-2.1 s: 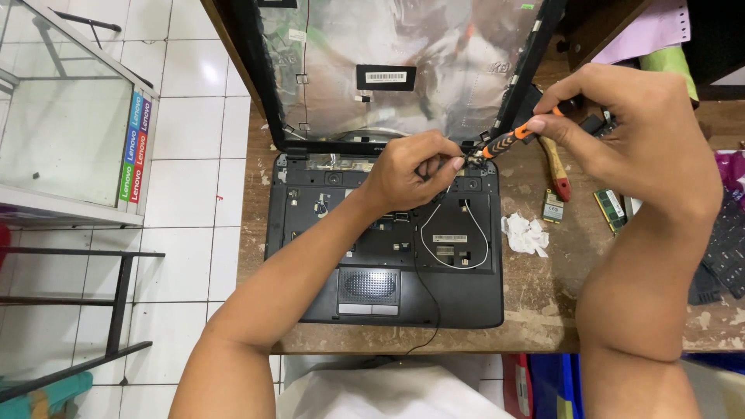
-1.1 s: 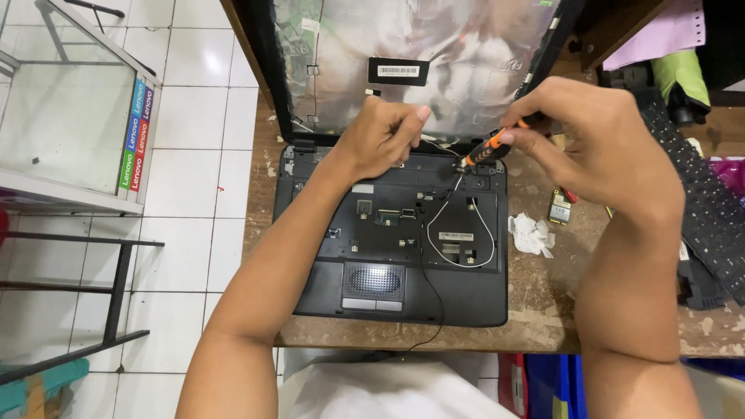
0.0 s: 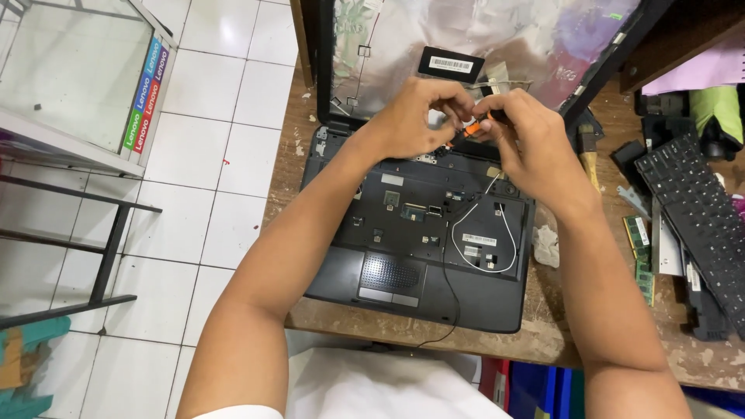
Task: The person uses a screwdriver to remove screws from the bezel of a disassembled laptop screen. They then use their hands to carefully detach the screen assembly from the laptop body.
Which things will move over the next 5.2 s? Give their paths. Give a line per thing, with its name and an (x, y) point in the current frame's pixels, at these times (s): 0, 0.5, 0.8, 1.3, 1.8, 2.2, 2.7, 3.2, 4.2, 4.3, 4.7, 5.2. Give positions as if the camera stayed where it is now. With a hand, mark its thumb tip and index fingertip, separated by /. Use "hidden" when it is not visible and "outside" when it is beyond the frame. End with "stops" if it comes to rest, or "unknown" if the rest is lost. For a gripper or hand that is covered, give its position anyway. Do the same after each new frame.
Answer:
orange and black screwdriver: (474, 127) (469, 129) (468, 121) (453, 115) (463, 117) (458, 118) (457, 118) (452, 119) (456, 117) (456, 118) (458, 115) (462, 122)
left hand: (455, 126)/(475, 118) (466, 139)/(478, 130) (456, 137)/(466, 139) (448, 132)/(455, 136) (451, 135)/(440, 121) (463, 118)/(485, 97) (460, 119)/(475, 105) (463, 123)/(465, 111) (463, 122)/(476, 108) (465, 123)/(465, 109) (460, 123)/(472, 109) (466, 126)/(475, 115)
right hand: (487, 124)/(478, 111) (477, 126)/(467, 99) (462, 118)/(478, 99) (445, 109)/(460, 99) (450, 126)/(470, 89) (441, 134)/(458, 123) (444, 132)/(438, 121) (444, 134)/(446, 134) (446, 137)/(434, 124) (441, 140)/(436, 121) stops

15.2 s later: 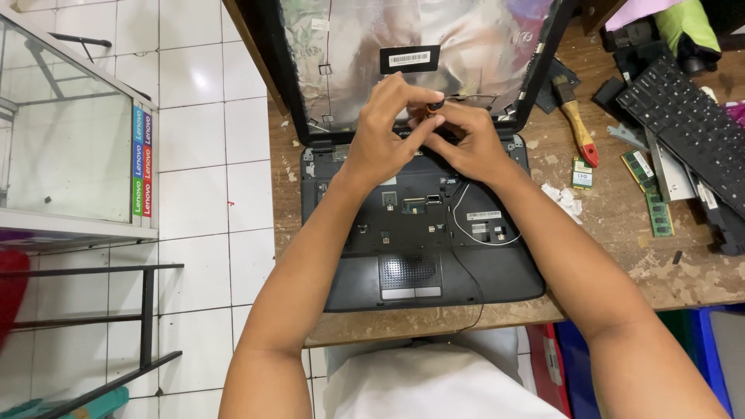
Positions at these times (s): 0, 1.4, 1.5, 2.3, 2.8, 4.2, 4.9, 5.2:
orange and black screwdriver: (433, 108) (480, 84) (480, 85) (472, 88) (466, 92) (462, 94) stops
grey display cable: hidden (431, 96) (431, 96) (431, 96) (415, 101) (386, 111) stops
left hand: (442, 115)/(438, 101) (428, 133)/(422, 129) (425, 131)/(422, 131) (432, 136)/(425, 127) (381, 117)/(366, 115) (323, 161)/(352, 143) (333, 156)/(348, 147) (350, 150)/(350, 150)
right hand: (416, 131)/(413, 122) (451, 93)/(470, 88) (452, 93)/(470, 87) (440, 103)/(460, 92) (441, 101)/(472, 70) (438, 102)/(495, 45) stops

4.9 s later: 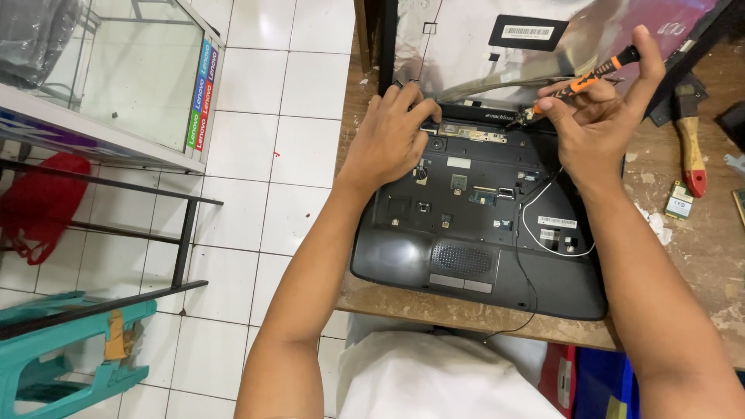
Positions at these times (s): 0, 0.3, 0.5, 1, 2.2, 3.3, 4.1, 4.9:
orange and black screwdriver: (577, 86) (574, 87) (574, 90) (558, 114) (544, 135) (473, 122) (454, 125) (423, 147)
left hand: (413, 126)/(430, 120) (431, 123)/(431, 124) (430, 122)/(431, 123) (420, 140)/(420, 148) (407, 147)/(404, 150) (365, 162)/(374, 156) (372, 175)/(388, 170) (398, 160)/(400, 145)
right hand: (540, 90)/(638, 35) (540, 93)/(636, 36) (547, 92)/(637, 38) (528, 129)/(596, 67) (523, 160)/(573, 84) (462, 136)/(493, 104) (436, 140)/(455, 101) (425, 141)/(449, 138)

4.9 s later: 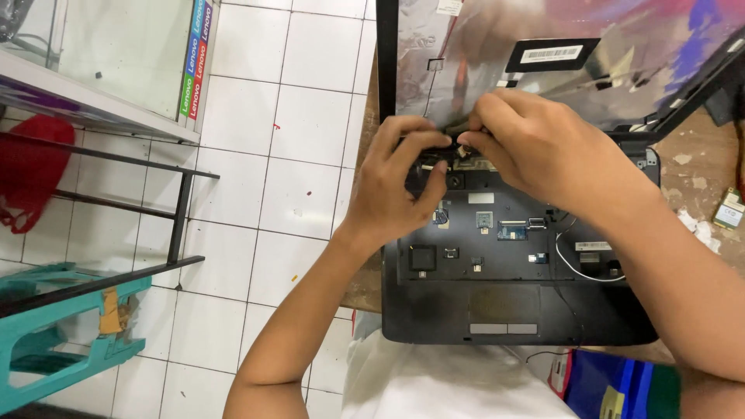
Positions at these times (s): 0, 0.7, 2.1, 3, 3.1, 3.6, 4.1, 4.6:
orange and black screwdriver: (468, 144) (463, 137) (469, 140) (483, 144) (468, 145) stops
left hand: (441, 160)/(445, 142) (490, 140)/(453, 140) (491, 155)/(480, 158) (484, 151)/(483, 156) (495, 156)/(481, 150) (486, 157)/(470, 150) (494, 154)/(474, 145) (496, 161)/(478, 144)
right hand: (471, 137)/(501, 136) (486, 124)/(502, 132) (473, 144)/(490, 127) (491, 145)/(505, 139) (484, 141)/(508, 130) (479, 147)/(506, 134) (481, 147)/(504, 135) (502, 146)/(498, 129)

